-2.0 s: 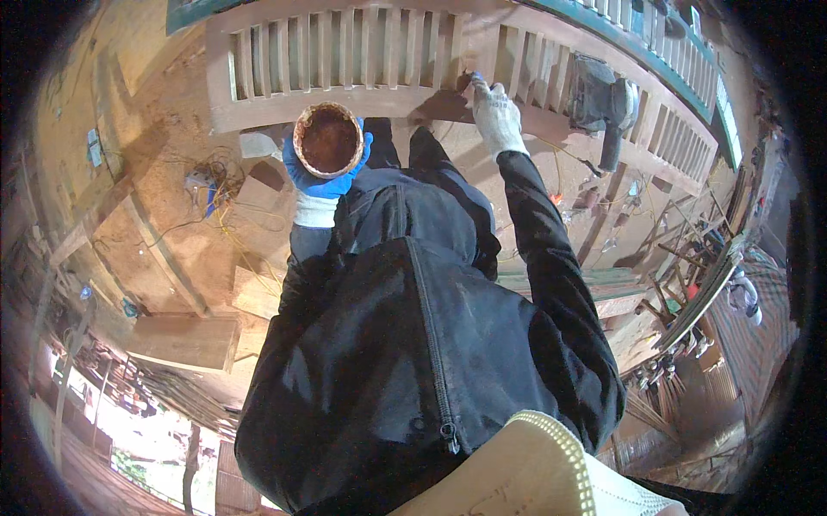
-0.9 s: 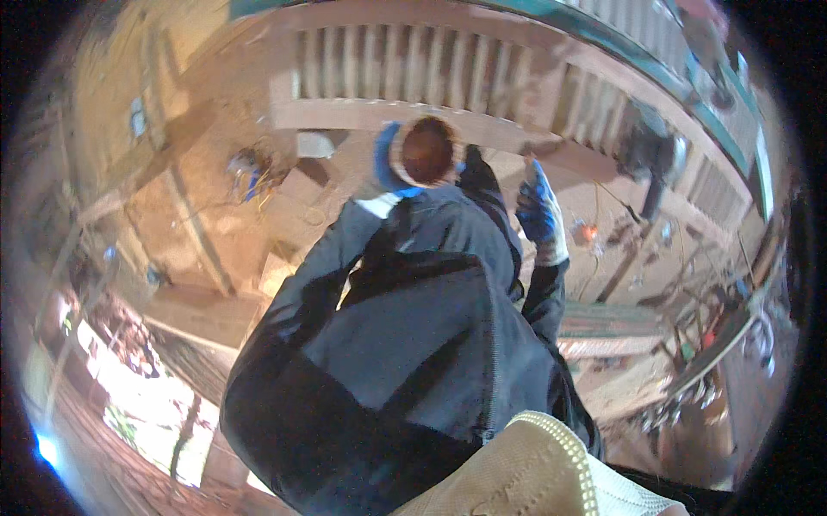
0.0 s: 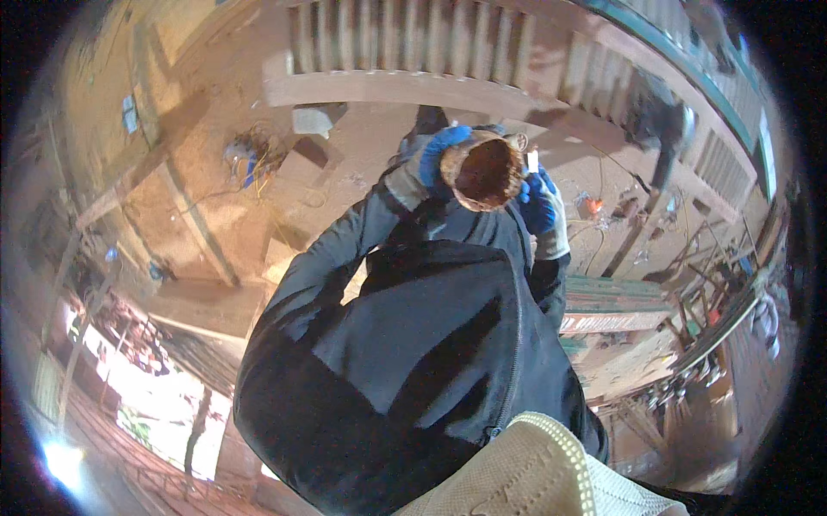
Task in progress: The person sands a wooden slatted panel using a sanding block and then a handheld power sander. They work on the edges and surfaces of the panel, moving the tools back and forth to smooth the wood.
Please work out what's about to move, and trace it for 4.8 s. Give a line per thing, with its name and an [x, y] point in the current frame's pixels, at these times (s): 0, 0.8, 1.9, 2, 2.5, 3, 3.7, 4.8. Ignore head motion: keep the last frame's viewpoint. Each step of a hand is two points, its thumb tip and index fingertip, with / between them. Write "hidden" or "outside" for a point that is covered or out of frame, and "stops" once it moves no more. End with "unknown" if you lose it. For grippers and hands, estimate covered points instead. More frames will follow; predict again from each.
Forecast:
round tub of brown wood filler: [485, 170] [615, 223] [666, 238] [659, 234] [653, 230] [661, 230] [664, 224] [660, 217]
small metal putty knife: [532, 160] [635, 268] [682, 183] [680, 177] [678, 172] [686, 172] [671, 169] [676, 168]
left hand: [463, 127]/[496, 136] [625, 198]/[631, 218] [667, 205]/[677, 211] [657, 202]/[670, 205] [648, 195]/[668, 201] [657, 194]/[675, 201] [660, 188]/[680, 198] [658, 184]/[675, 192]
right hand: [537, 176]/[526, 167] [628, 277]/[627, 265] [679, 199]/[684, 186] [677, 194]/[682, 180] [673, 192]/[677, 175] [683, 189]/[688, 174] [667, 192]/[672, 171] [674, 191]/[675, 174]

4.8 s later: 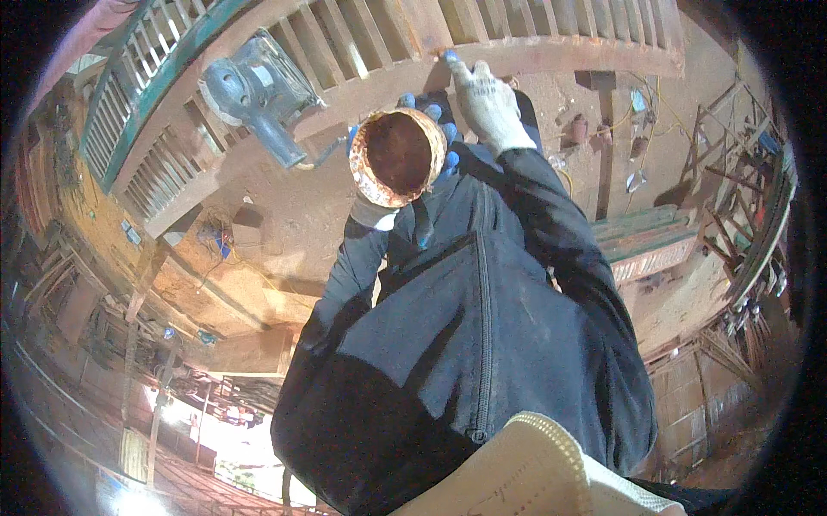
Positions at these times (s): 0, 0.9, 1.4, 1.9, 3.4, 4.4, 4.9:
round tub of brown wood filler: [397, 156] [403, 116] [492, 104] [566, 108] [576, 70] [544, 73] [600, 48]
small metal putty knife: [442, 54] [506, 89] [609, 74] [648, 64] [646, 86] [648, 54] [699, 82]
left hand: [351, 123]/[407, 99] [388, 97]/[425, 82] [471, 71]/[501, 55] [552, 75]/[562, 54] [566, 40]/[584, 28] [525, 35]/[564, 30] [575, 2]/[602, 24]
right hand: [464, 87]/[452, 62] [524, 111]/[510, 92] [619, 93]/[604, 71] [658, 79]/[643, 60] [652, 100]/[646, 89] [650, 71]/[652, 57] [709, 106]/[695, 88]

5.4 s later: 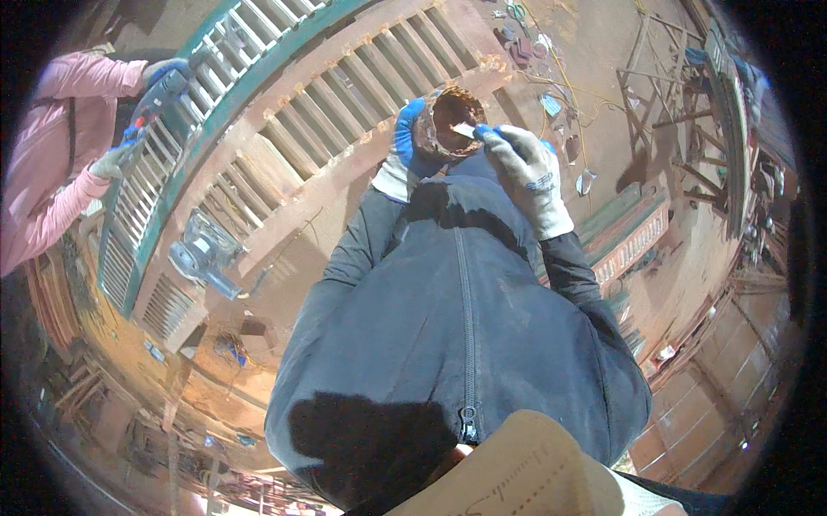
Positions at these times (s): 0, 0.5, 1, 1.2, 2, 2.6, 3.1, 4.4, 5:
round tub of brown wood filler: [451, 124] [547, 120] [584, 114] [599, 112] [592, 128] [552, 91] [488, 61] hidden hidden
small metal putty knife: [467, 130] [579, 124] [640, 113] [638, 109] [620, 122] [562, 92] [495, 63] hidden hidden
left hand: [418, 104]/[454, 97] [525, 95]/[540, 93] [571, 89]/[577, 86] [581, 83]/[598, 90] [582, 95]/[596, 103] [491, 95]/[500, 96] [455, 231]/[450, 235] [466, 271]/[472, 271] [407, 295]/[410, 291]
right hand: [492, 147]/[489, 132] [598, 140]/[594, 123] [652, 130]/[652, 119] [650, 120]/[642, 113] [633, 118]/[624, 108] [565, 87]/[561, 85] [496, 61]/[497, 65] [492, 137]/[490, 131] [328, 259]/[320, 248]

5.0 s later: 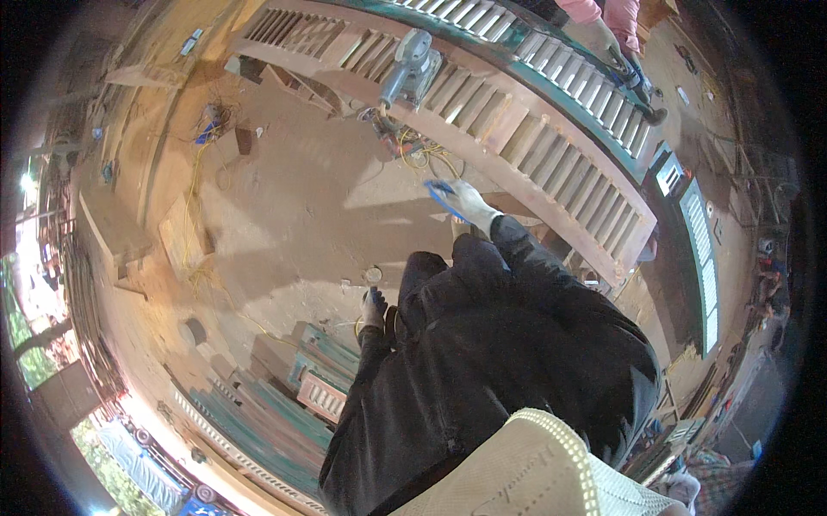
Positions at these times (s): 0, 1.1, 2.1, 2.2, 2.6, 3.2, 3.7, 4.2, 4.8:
blue-grey handheld power sander: [411, 67] [430, 53] [361, 79] [342, 65] [346, 66] [415, 95] [291, 43] [300, 22] [329, 1]
left hand: [377, 283]/[382, 285] [311, 98]/[323, 100] [348, 81]/[354, 79] [337, 59]/[336, 54] [355, 61]/[353, 64] [443, 97]/[439, 93] [307, 43]/[310, 42] [312, 19]/[318, 18] outside
right hand: [440, 191]/[439, 181] [423, 74]/[456, 83] [382, 102]/[398, 80] [356, 85]/[367, 67] [355, 93]/[370, 73] [432, 136]/[457, 127] [307, 66]/[327, 52] [302, 44]/[329, 36] [335, 17]/[350, 15]

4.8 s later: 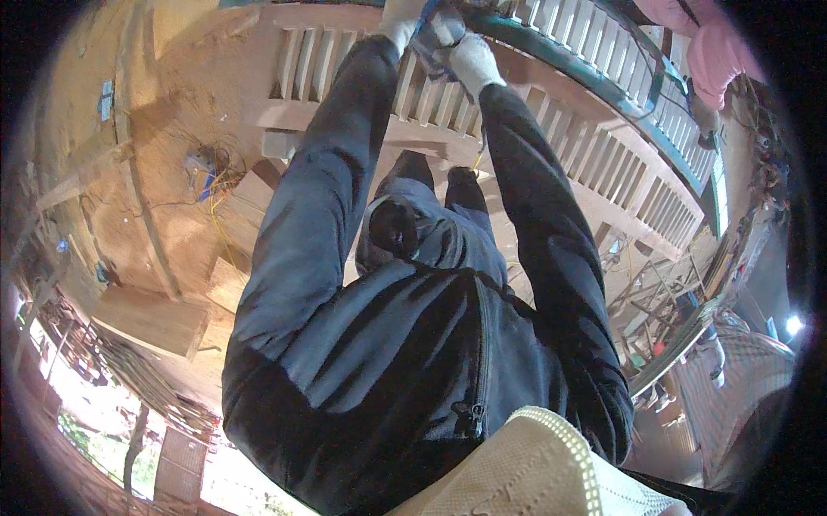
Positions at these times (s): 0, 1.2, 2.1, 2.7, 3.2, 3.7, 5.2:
blue-grey handheld power sander: [439, 35] [494, 141] [488, 167] [535, 88] [499, 152] [531, 98] [501, 179]
left hand: outside [504, 129]/[505, 120] [506, 172]/[503, 163] [555, 56]/[552, 58] [510, 151]/[514, 133] [557, 69]/[547, 61] [529, 177]/[523, 170]
right hand: [441, 55]/[453, 41] [482, 175]/[516, 146] [485, 201]/[511, 180] [524, 107]/[539, 99] [491, 192]/[517, 166] [509, 119]/[532, 107] [495, 215]/[511, 193]

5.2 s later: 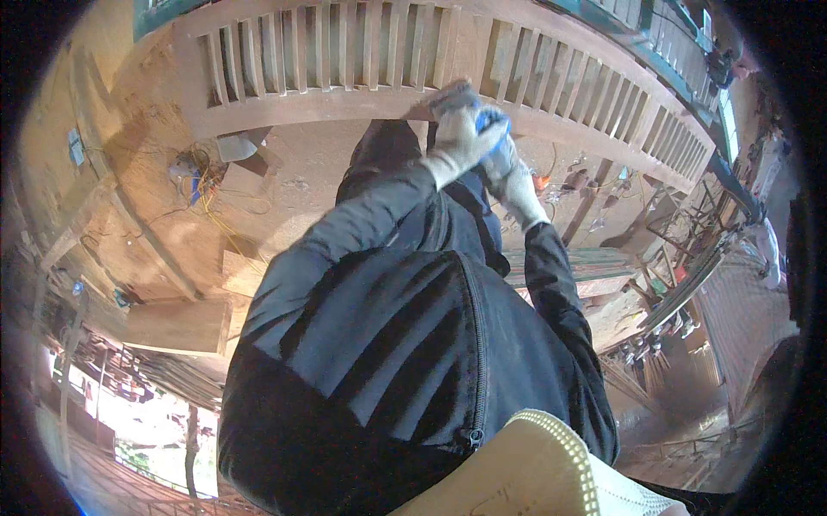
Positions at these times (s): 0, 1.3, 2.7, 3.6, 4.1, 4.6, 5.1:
blue-grey handheld power sander: [474, 126] [473, 115] [531, 120] [582, 117] [588, 107] [592, 114] [595, 103]
left hand: [503, 122]/[497, 114] [491, 105]/[484, 97] [481, 129]/[500, 80] [551, 122]/[554, 91] [559, 108]/[560, 85] [560, 113]/[560, 90] [561, 98]/[562, 77]
right hand: [476, 166]/[492, 138] [469, 153]/[490, 116] [520, 165]/[554, 138] [585, 126]/[597, 114] [588, 117]/[600, 102] [598, 121]/[608, 114] [603, 112]/[612, 106]

